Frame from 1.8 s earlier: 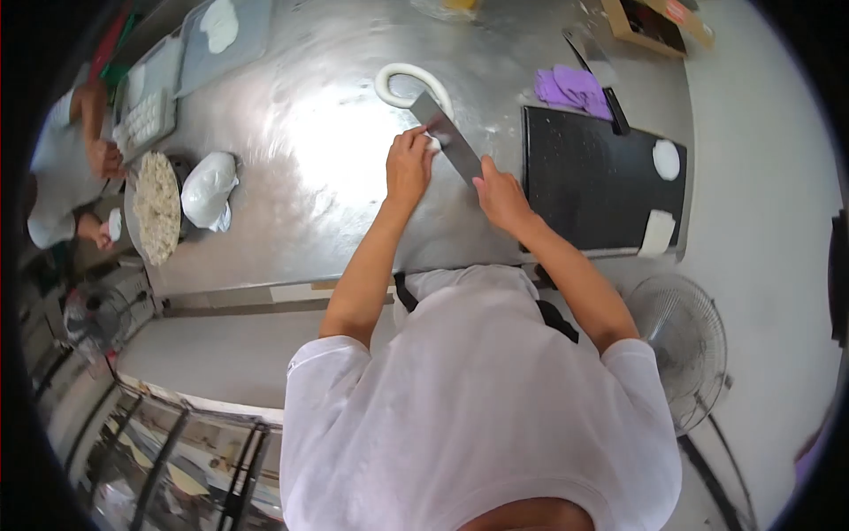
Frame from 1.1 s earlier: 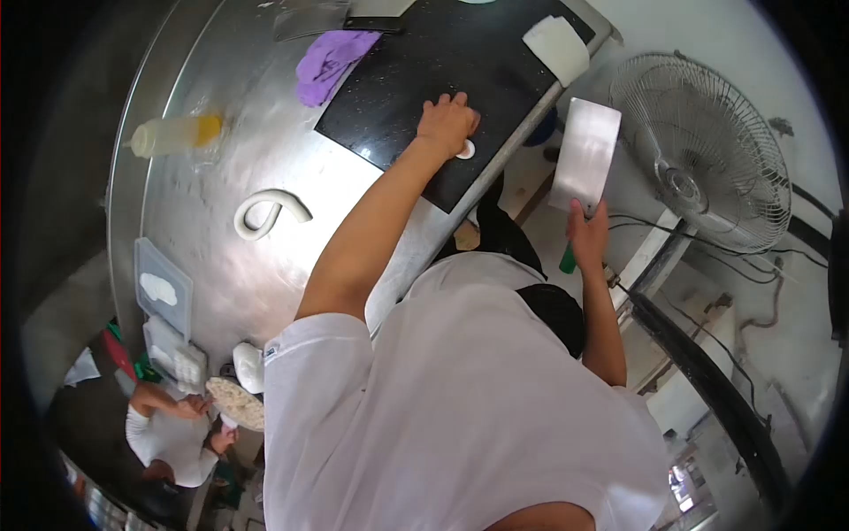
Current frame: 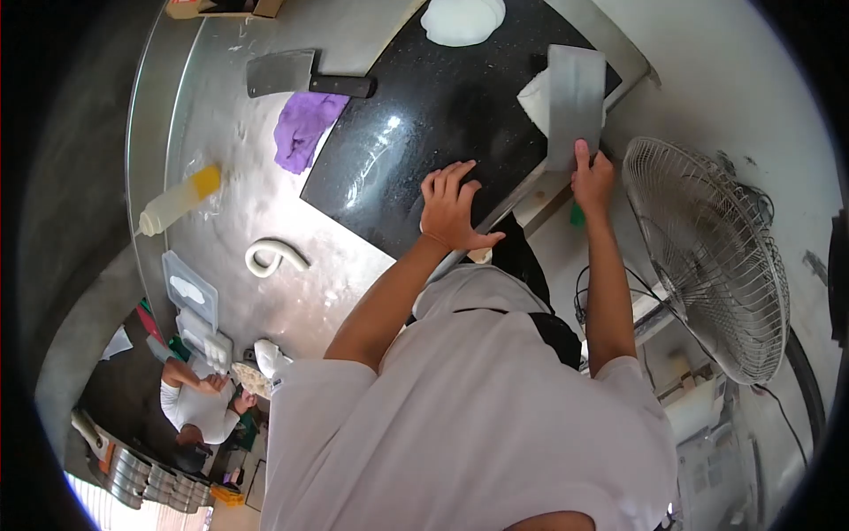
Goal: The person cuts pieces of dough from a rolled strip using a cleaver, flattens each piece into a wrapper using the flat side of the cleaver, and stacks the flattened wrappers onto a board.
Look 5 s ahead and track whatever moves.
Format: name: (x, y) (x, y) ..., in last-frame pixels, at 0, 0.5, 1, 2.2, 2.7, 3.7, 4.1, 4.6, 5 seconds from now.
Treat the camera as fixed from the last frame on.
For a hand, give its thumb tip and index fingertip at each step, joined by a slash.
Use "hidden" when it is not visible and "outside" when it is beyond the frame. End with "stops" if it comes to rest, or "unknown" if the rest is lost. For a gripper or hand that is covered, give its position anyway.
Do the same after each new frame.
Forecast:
green-handled cleaver: (576, 113) (548, 245) (451, 246) (464, 205) (479, 209) (484, 188) (481, 193) (483, 203) (479, 196)
left hand: (501, 232)/(476, 186) (492, 195)/(463, 156) (479, 230)/(464, 177) (490, 217)/(519, 164) (503, 226)/(529, 177) (511, 198)/(512, 127) (511, 200)/(504, 131) (506, 210)/(521, 148) (496, 213)/(545, 169)
right hand: (575, 141)/(575, 163) (543, 266)/(539, 280) (461, 273)/(481, 246) (464, 243)/(499, 216) (479, 254)/(510, 224) (494, 235)/(516, 195) (507, 235)/(522, 190) (487, 241)/(507, 201) (468, 233)/(505, 200)

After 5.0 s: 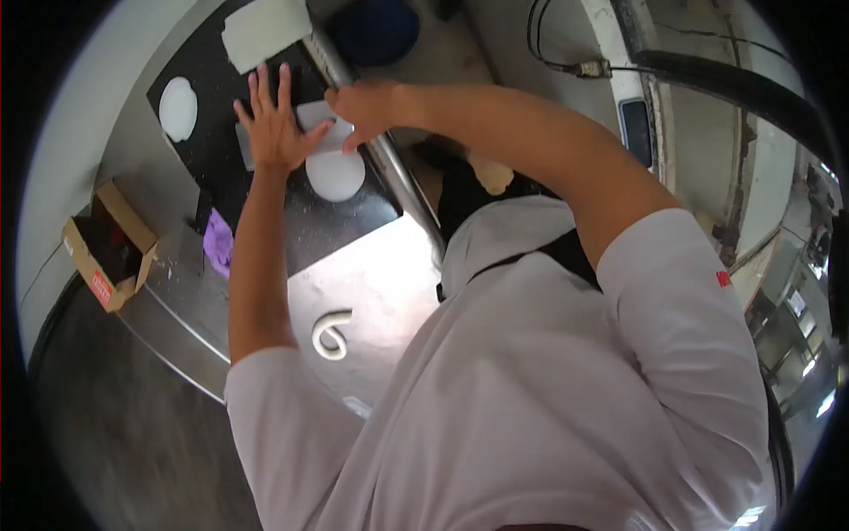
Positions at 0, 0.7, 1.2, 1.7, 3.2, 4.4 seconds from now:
green-handled cleaver: (305, 131) (310, 111) (355, 138) (426, 211) (285, 147) (358, 314)
white dough piece: (336, 173) (336, 173) (339, 175) (314, 177) (184, 116) hidden
left hand: (336, 117)/(285, 62) (328, 96)/(280, 48) (332, 170)/(335, 136) (295, 190)/(292, 186) (184, 149)/(181, 159) (366, 329)/(361, 335)
right hand: (351, 153)/(336, 103) (349, 122)/(329, 86) (389, 163)/(379, 136) (471, 219)/(461, 196) (312, 116)/(307, 108) (376, 297)/(361, 291)

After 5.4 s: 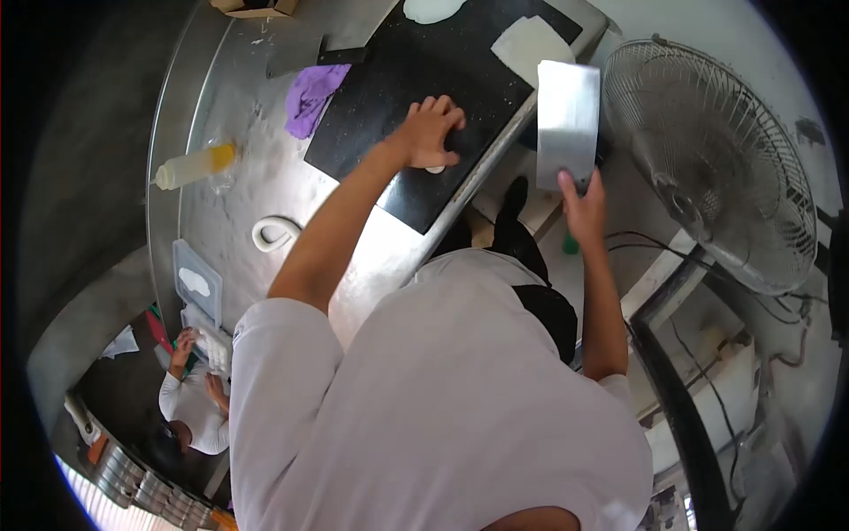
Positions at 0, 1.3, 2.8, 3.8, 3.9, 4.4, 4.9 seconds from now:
green-handled cleaver: (568, 133) (542, 194) (469, 153) (477, 144) (478, 123) (482, 120) (476, 129)
left hand: (453, 149)/(461, 118) (483, 120)/(448, 78) (491, 165)/(517, 114) (503, 150)/(506, 88) (504, 127)/(501, 64) (506, 125)/(503, 63) (502, 132)/(503, 71)
right hand: (562, 170)/(568, 168) (540, 217)/(546, 234) (464, 202)/(496, 172) (492, 189)/(510, 152) (497, 167)/(512, 127) (499, 164)/(515, 123) (498, 173)/(509, 128)

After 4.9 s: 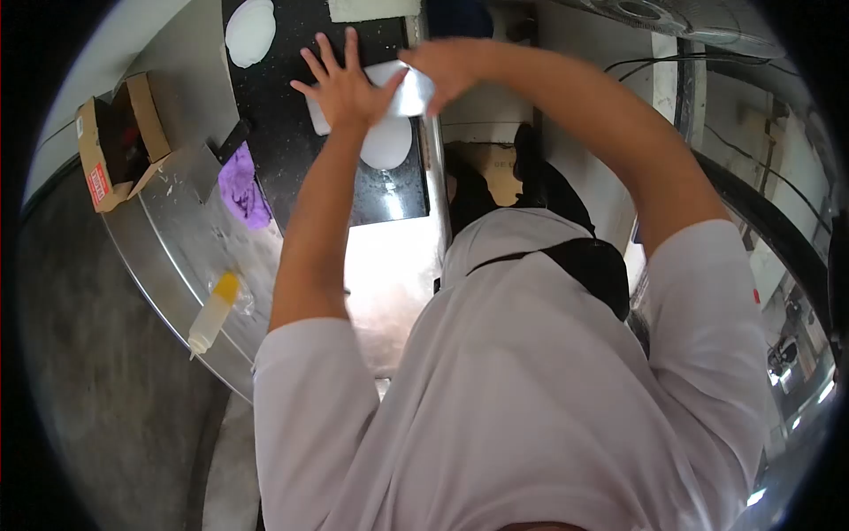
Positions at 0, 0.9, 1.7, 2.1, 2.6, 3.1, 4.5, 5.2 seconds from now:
green-handled cleaver: (385, 94) (382, 121) (427, 153) (461, 168) (395, 102) (354, 55) (268, 265) (274, 272)
black-handled cleaver: (216, 159) (216, 159) (216, 159) (216, 159) (216, 159) (216, 159) (262, 274) (302, 279)
white dough piece: (385, 141) (385, 141) (386, 147) (328, 146) (244, 86) (248, 46) stops
left hand: (409, 76)/(355, 30) (410, 107)/(389, 44) (374, 132)/(385, 117) (313, 151)/(311, 148) (240, 92)/(227, 92) (272, 130)/(259, 142) (332, 248)/(346, 256) (341, 255)/(350, 259)
right hand: (439, 113)/(412, 68) (418, 156)/(424, 100) (443, 182)/(442, 151) (497, 199)/(499, 174) (445, 109)/(432, 82) (396, 45)/(399, 38) (279, 259)/(269, 234) (287, 258)/(271, 235)

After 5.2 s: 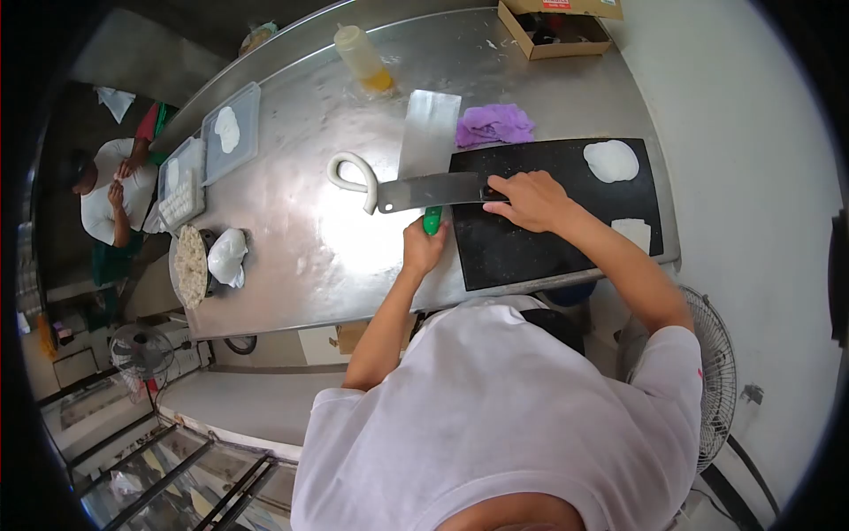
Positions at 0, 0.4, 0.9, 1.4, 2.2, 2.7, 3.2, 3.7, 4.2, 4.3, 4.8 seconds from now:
green-handled cleaver: (428, 153) (411, 168) (366, 190) (374, 210) (456, 186) (446, 218) (394, 238) (383, 234) (388, 236) (396, 232) (548, 310)
black-handled cleaver: (440, 191) (429, 120) (494, 104) (501, 113) stops
white dough piece: hidden hidden hidden hidden hidden hidden hidden hidden (359, 233) (354, 235) (512, 244)
left hand: (445, 223)/(436, 229) (433, 239)/(424, 246) (406, 270)/(396, 273) (388, 304)/(391, 295) (470, 277)/(466, 269) (372, 223)/(363, 213) (361, 246)/(355, 239) (360, 239)/(357, 235) (362, 238)/(358, 229) (357, 231)/(352, 225) (507, 236)/(516, 233)
right hand: (488, 195)/(498, 178) (475, 155)/(488, 143) (498, 140)/(516, 124) (383, 289)/(391, 264) (457, 245)/(455, 232) (470, 262)/(476, 265) (424, 263)/(438, 262) (414, 262)/(430, 265) (415, 261)/(425, 265) (426, 262)/(436, 268) (524, 347)/(514, 355)

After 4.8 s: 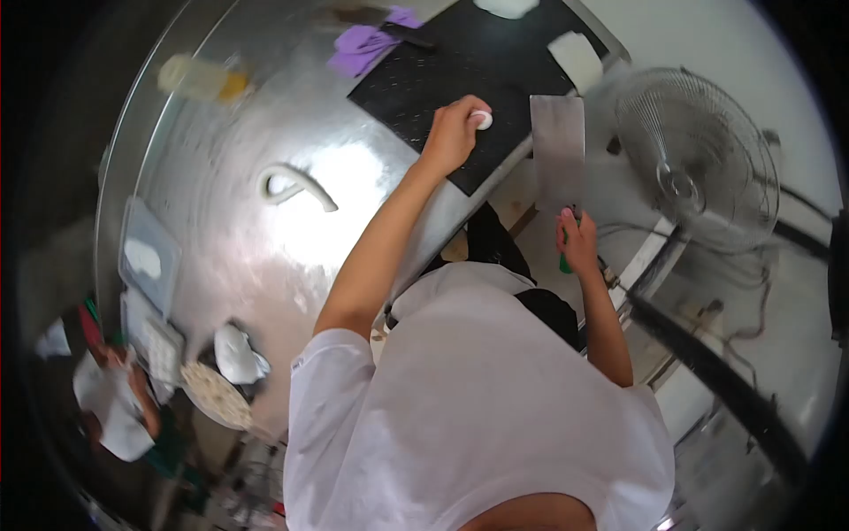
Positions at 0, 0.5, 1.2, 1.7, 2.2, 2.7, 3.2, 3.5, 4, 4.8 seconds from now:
green-handled cleaver: (558, 159) (597, 142) (592, 55) (591, 127) (504, 155) (510, 114) (507, 117) (522, 109) (522, 111) (527, 120)
white dough piece: (482, 119) (493, 133) stops
left hand: (471, 116)/(478, 108) (526, 112)/(513, 86) (549, 134)/(529, 91) (544, 70)/(521, 43) (526, 132)/(513, 84) (529, 127)/(538, 75) (527, 135)/(550, 88) (541, 127)/(567, 85) (541, 127)/(559, 81) (548, 129)/(556, 78)
right hand: (564, 208)/(559, 222) (611, 183)/(600, 194) (593, 77)/(588, 96) (595, 147)/(589, 173) (516, 177)/(520, 181) (512, 156)/(530, 140) (502, 163)/(521, 146) (514, 150)/(533, 139) (525, 152)/(542, 135) (536, 159)/(547, 131)

